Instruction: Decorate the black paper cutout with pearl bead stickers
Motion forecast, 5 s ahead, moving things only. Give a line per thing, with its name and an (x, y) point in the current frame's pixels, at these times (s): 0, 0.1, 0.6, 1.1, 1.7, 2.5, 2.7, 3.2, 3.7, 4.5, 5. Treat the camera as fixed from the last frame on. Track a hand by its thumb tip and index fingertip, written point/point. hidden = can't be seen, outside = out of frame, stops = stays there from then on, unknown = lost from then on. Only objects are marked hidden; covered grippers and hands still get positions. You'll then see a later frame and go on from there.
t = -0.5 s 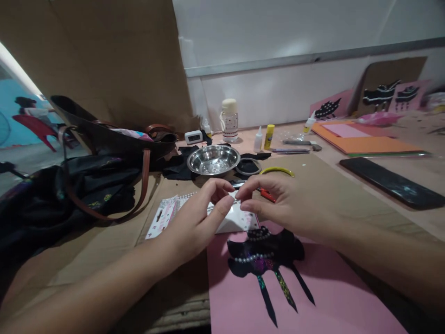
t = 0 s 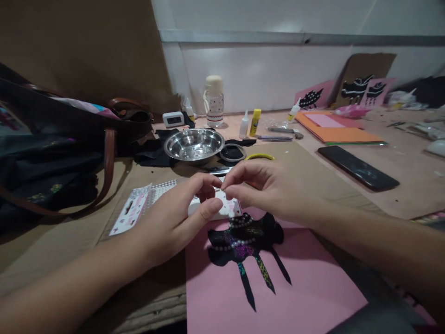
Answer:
small piece of pearl sticker strip: (222, 189) (234, 179) (263, 234) (257, 235) (253, 237) stops
left hand: (221, 199)/(223, 191) (224, 212)/(224, 203) (243, 270)/(256, 259) (239, 268)/(254, 258) (243, 273)/(252, 258) (237, 271)/(256, 255) (239, 266)/(254, 255) (204, 196)/(195, 203) (183, 171)/(181, 173) (169, 172)/(177, 179) (173, 172)/(183, 177)
right hand: (226, 189)/(226, 189) (236, 185)/(236, 186) (273, 237)/(266, 239) (271, 236)/(261, 243) (266, 234)/(269, 251) (272, 247)/(255, 249) (273, 248)/(254, 248) (279, 241)/(269, 247) (215, 169)/(217, 177) (232, 166)/(233, 175) (231, 168)/(233, 177)

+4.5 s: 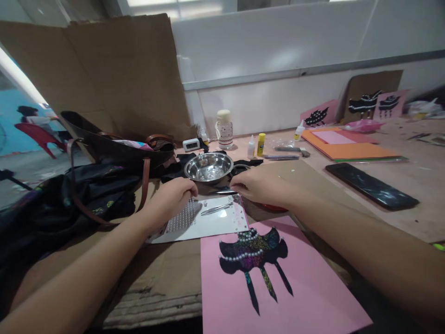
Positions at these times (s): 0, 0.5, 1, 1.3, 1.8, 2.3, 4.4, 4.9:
left hand: (189, 191)/(195, 197) (191, 191)/(199, 195) (200, 198)/(204, 198) (202, 204)/(209, 200) (204, 205)/(208, 205) (202, 206)/(204, 206) (202, 202)/(202, 204) (202, 199)/(201, 201)
right hand: (239, 186)/(241, 194) (238, 188)/(241, 195) (226, 201)/(221, 202) (224, 209)/(218, 209) (220, 213)/(214, 216) (213, 215)/(206, 213) unknown

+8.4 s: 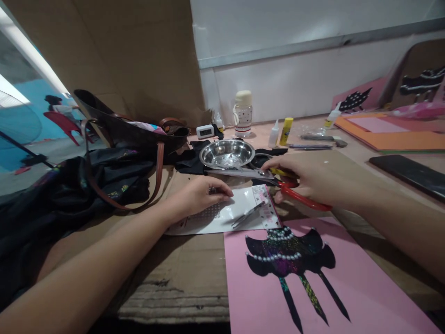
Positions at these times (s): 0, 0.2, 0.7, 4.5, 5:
small piece of pearl sticker strip: hidden hidden hidden (222, 186) (238, 187)
left hand: (230, 199)/(231, 199) (229, 201)/(230, 202) (222, 200)/(232, 200) (219, 183)/(218, 185) (238, 189)/(238, 183)
right hand: (269, 192)/(262, 171) (271, 191)/(263, 172) (273, 188)/(265, 171) (286, 194)/(282, 178) (277, 175)/(272, 177)

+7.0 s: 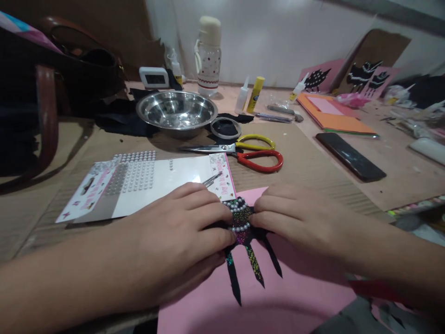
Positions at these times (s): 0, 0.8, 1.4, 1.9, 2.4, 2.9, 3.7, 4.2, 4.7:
left hand: (227, 250)/(234, 248) (227, 249)/(231, 249) (229, 250)/(232, 250) (191, 174)/(191, 177) (160, 149)/(167, 150) (175, 168)/(177, 166) (168, 165)/(171, 167) (166, 160)/(169, 161) (166, 156)/(168, 158)
right hand: (266, 221)/(252, 232) (270, 231)/(257, 233) (270, 231)/(252, 229) unknown

